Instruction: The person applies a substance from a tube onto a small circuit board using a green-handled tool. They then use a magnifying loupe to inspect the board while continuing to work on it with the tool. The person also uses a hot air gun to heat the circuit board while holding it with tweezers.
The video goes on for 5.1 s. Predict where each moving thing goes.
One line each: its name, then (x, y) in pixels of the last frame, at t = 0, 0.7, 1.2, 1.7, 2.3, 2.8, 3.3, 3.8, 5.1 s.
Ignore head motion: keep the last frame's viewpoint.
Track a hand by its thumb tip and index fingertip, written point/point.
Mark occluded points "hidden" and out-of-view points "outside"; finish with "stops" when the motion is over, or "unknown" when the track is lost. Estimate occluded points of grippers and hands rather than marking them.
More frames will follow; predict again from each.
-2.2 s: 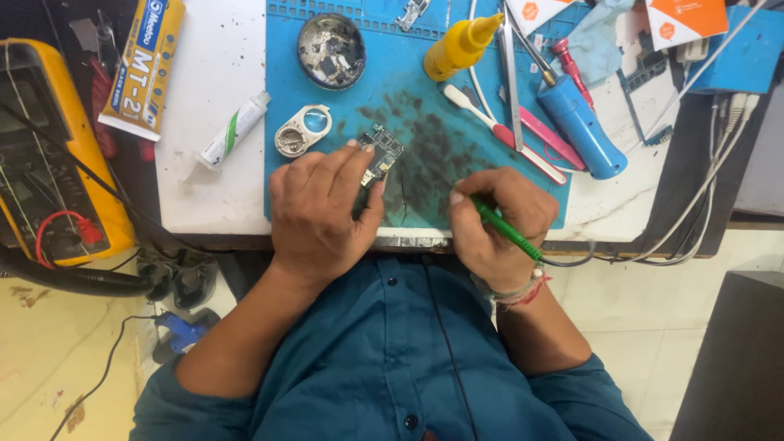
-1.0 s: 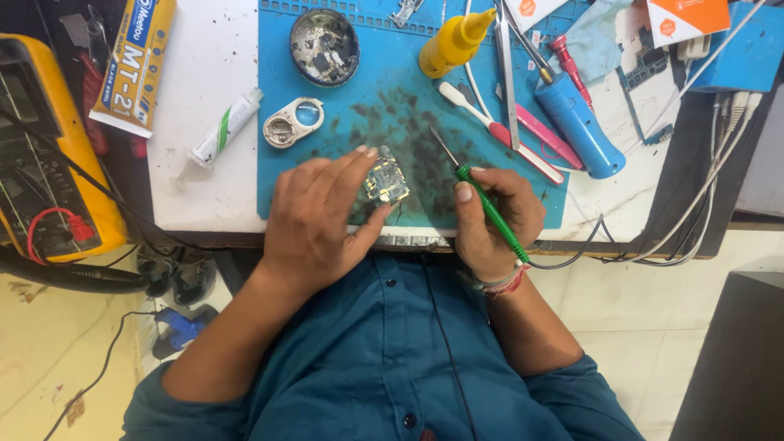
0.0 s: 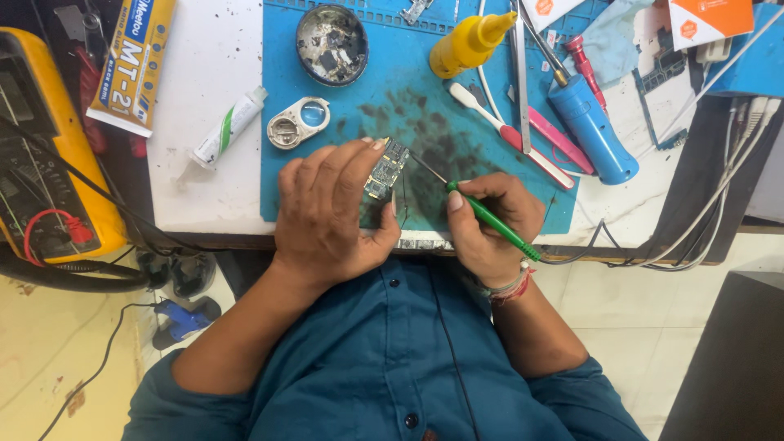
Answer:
green-handled soldering iron: (478, 209) (474, 209) (470, 213) (469, 211) (470, 210) (472, 209) (470, 206) (470, 208) outside
left hand: (388, 203)/(376, 143) (385, 199)/(377, 157) (385, 204)/(376, 158) (393, 211)/(380, 160) (391, 207)/(379, 158) (387, 197)/(378, 158) (387, 194)/(380, 157) (386, 194)/(381, 158) (432, 268)/(431, 239)
right hand: (457, 191)/(467, 186) (453, 194)/(464, 191) (451, 199)/(459, 197) (454, 197)/(461, 196) (453, 196)/(462, 194) (454, 193)/(465, 192) (452, 191)/(461, 191) (451, 191)/(458, 192) outside

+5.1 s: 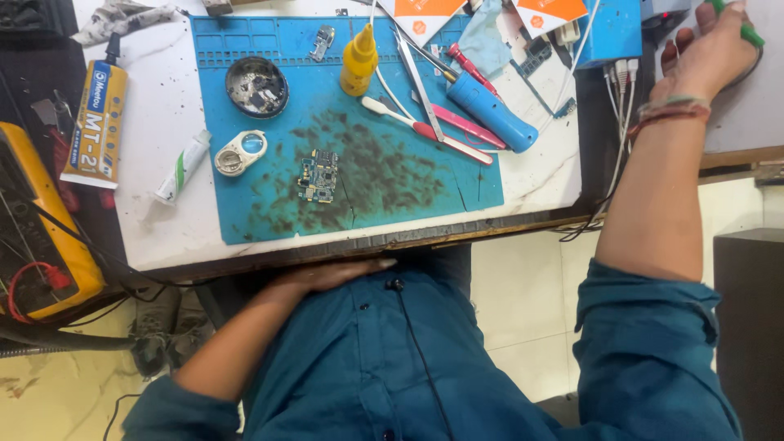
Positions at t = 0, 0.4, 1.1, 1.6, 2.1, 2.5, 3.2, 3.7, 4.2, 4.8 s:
green-handled soldering iron: (735, 20) outside outside outside outside outside outside hidden hidden hidden
metal tweezers: (419, 86) (419, 86) (404, 55) (496, 104) (389, 213) (297, 219) (361, 204) (399, 195) (399, 198) (392, 219)
black and yellow hot air gun: hidden hidden hidden outside outside (284, 211) (212, 257) (169, 108) (174, 77) (179, 78)
left hand: (388, 268)/(390, 247) (396, 274)/(401, 266) (380, 258)/(387, 241) outside outside (263, 281)/(229, 245) (168, 309)/(151, 244) (216, 71)/(207, 97) (248, 61)/(228, 91) (244, 57)/(225, 86)
right hand: outside outside (399, 84)/(410, 66) (476, 115)/(481, 86) (348, 229)/(352, 218) (284, 236)/(256, 216) (301, 297)/(299, 279) (379, 189)/(379, 158) (367, 187)/(369, 166) (354, 204)/(352, 193)

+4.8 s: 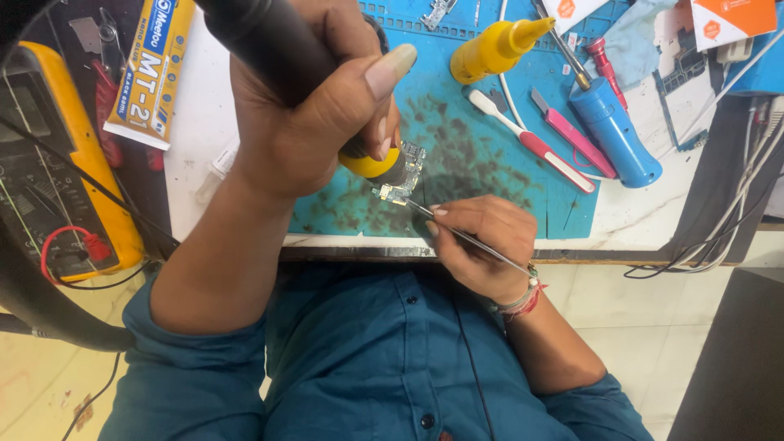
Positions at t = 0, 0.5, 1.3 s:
metal tweezers: (466, 236) (475, 222) (485, 204)
right hand: (437, 221)/(441, 213) (447, 211)/(456, 199) (446, 194)/(454, 183)

